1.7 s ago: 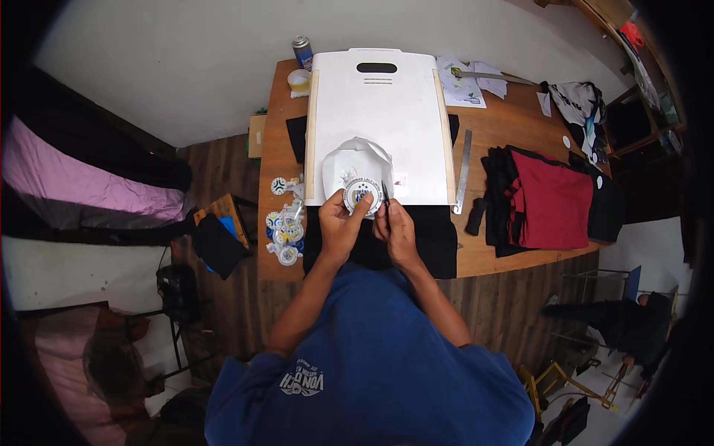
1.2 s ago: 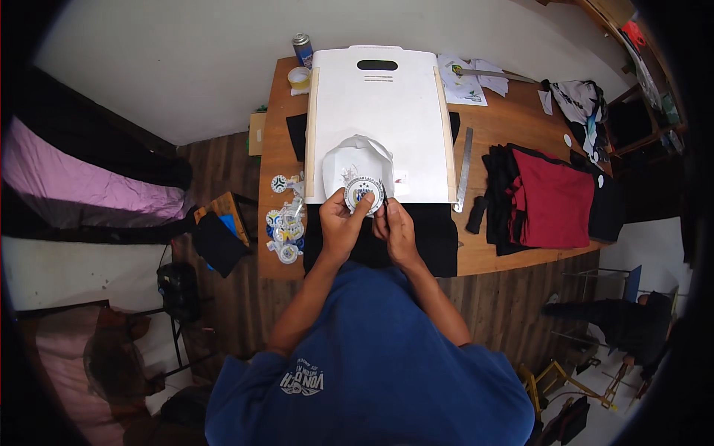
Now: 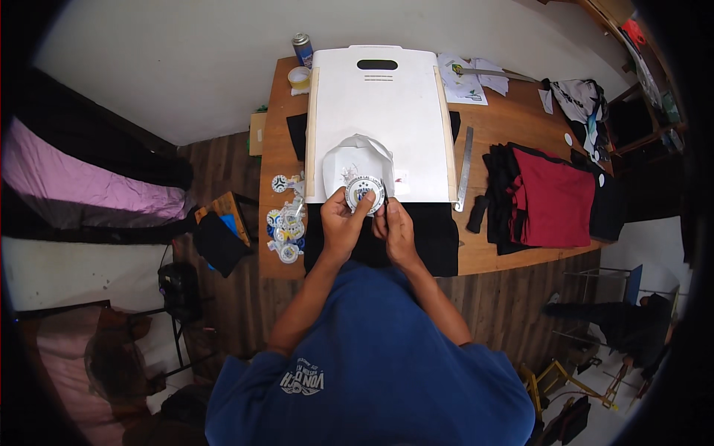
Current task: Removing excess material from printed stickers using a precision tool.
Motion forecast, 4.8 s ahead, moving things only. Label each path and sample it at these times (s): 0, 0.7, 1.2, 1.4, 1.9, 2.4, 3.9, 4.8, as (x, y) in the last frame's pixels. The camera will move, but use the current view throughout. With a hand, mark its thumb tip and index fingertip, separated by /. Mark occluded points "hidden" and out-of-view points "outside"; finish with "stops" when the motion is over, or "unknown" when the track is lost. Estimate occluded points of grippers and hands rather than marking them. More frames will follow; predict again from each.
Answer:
round white printed sticker: (365, 194) (362, 184) (371, 193) (367, 192) (364, 191) (366, 180) (271, 238) (300, 222)
blue-handled precision snips: (386, 197) (384, 187) (391, 175) (390, 184) (386, 186) (389, 182) (300, 233) (326, 220)
left hand: (367, 189)/(366, 188) (365, 179)/(363, 177) (369, 196)/(367, 191) (362, 199)/(360, 193) (344, 183)/(347, 178) (332, 171)/(338, 166) (266, 237)/(268, 226) (297, 214)/(302, 209)
right hand: (390, 200)/(374, 211) (388, 189)/(372, 201) (380, 173)/(381, 169) (376, 186)/(374, 184) (371, 188)/(370, 186) (375, 180)/(372, 181) (287, 228)/(288, 223) (332, 217)/(317, 227)

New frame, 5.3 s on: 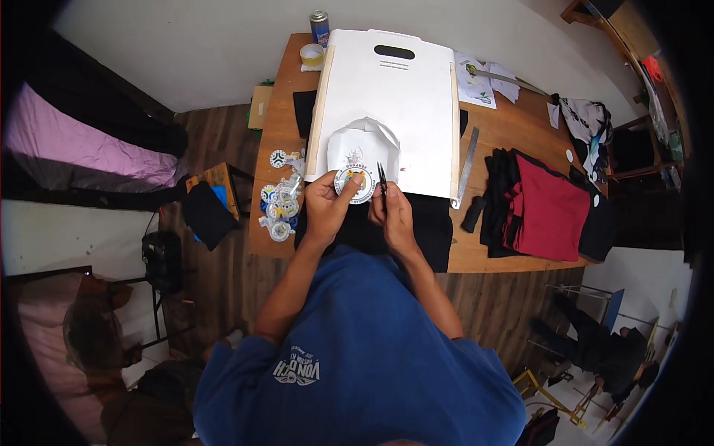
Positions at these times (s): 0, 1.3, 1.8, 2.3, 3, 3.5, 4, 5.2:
round white printed sticker: (354, 184) (369, 187) (365, 188) (373, 194) (367, 186) (364, 178) (370, 184) (365, 175)
blue-handled precision snips: (383, 183) (393, 187) (388, 188) (403, 189) (392, 195) (391, 182) (395, 187) (388, 177)
left hand: (355, 173)/(358, 170) (373, 177)/(373, 175) (368, 179)/(370, 176) (378, 184)/(380, 181) (370, 176)/(374, 173) (369, 168)/(370, 167) (376, 175)/(376, 172) (371, 165)/(372, 164)
right hand: (389, 182)/(368, 193) (398, 182)/(379, 194) (393, 183)/(375, 195) (386, 186)/(385, 185) (377, 193)/(373, 191) (397, 179)/(376, 189) (400, 186)/(378, 196) (394, 175)/(369, 179)

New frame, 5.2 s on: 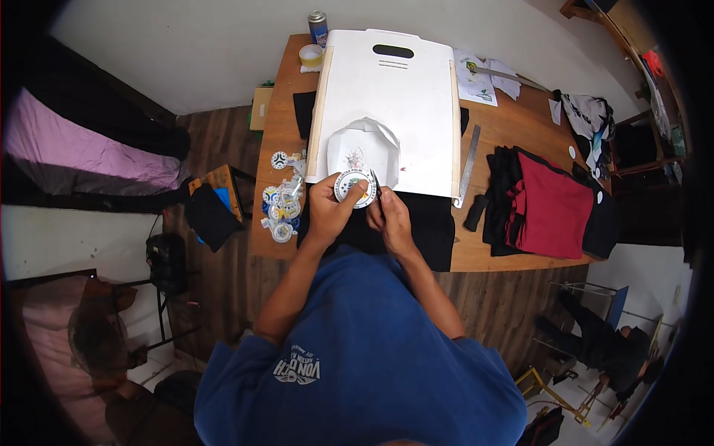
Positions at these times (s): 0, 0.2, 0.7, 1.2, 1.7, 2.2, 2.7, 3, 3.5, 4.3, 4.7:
round white printed sticker: (355, 188) (354, 188) (359, 190) (219, 209) (270, 187) (270, 187) (270, 187) (270, 187) hidden hidden hidden
blue-handled precision snips: (378, 190) (377, 189) (383, 191) (289, 223) (211, 217) (210, 191) (246, 188) (273, 190) (322, 177) (396, 188) (367, 197)
yellow and purple triangular sticker: hidden hidden hidden hidden hidden hidden hidden (192, 233) (248, 181) (364, 192) (340, 188)
left hand: (361, 178)/(362, 177) (360, 178)/(361, 177) (365, 180)/(367, 179) (218, 203)/(220, 199) (189, 215)/(187, 212) (172, 234)/(165, 230) (184, 231)/(175, 226) (196, 227)/(190, 223) (252, 186)/(238, 168) (361, 198)/(360, 189) (331, 184)/(332, 185)
right hand: (384, 188)/(360, 192) (382, 187)/(361, 194) (389, 188)/(369, 199) (291, 220)/(280, 229) (211, 214)/(209, 221) (206, 191)/(211, 189) (243, 188)/(245, 188) (269, 188)/(269, 188) (317, 171)/(312, 169) (368, 187)/(368, 188) (374, 200)/(353, 207)

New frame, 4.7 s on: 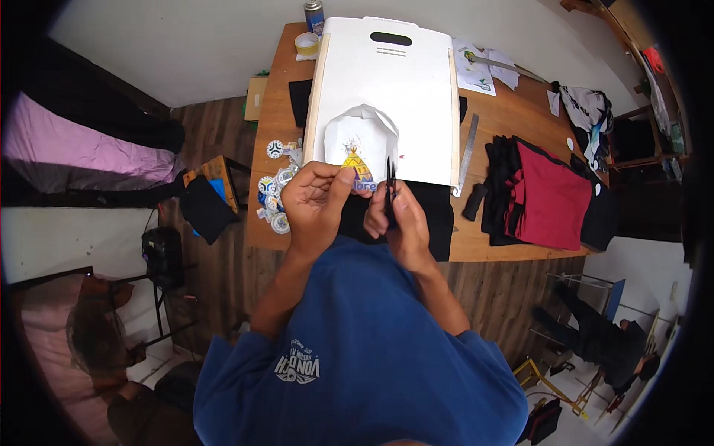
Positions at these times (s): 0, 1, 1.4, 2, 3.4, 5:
blue-handled precision snips: (390, 185) (365, 205) hidden hidden hidden (335, 202)
yellow and purple triangular sticker: (357, 174) (337, 171) (328, 170) (326, 163) (322, 168) hidden
right hand: (400, 189)/(372, 198) (375, 210)/(352, 223) unknown

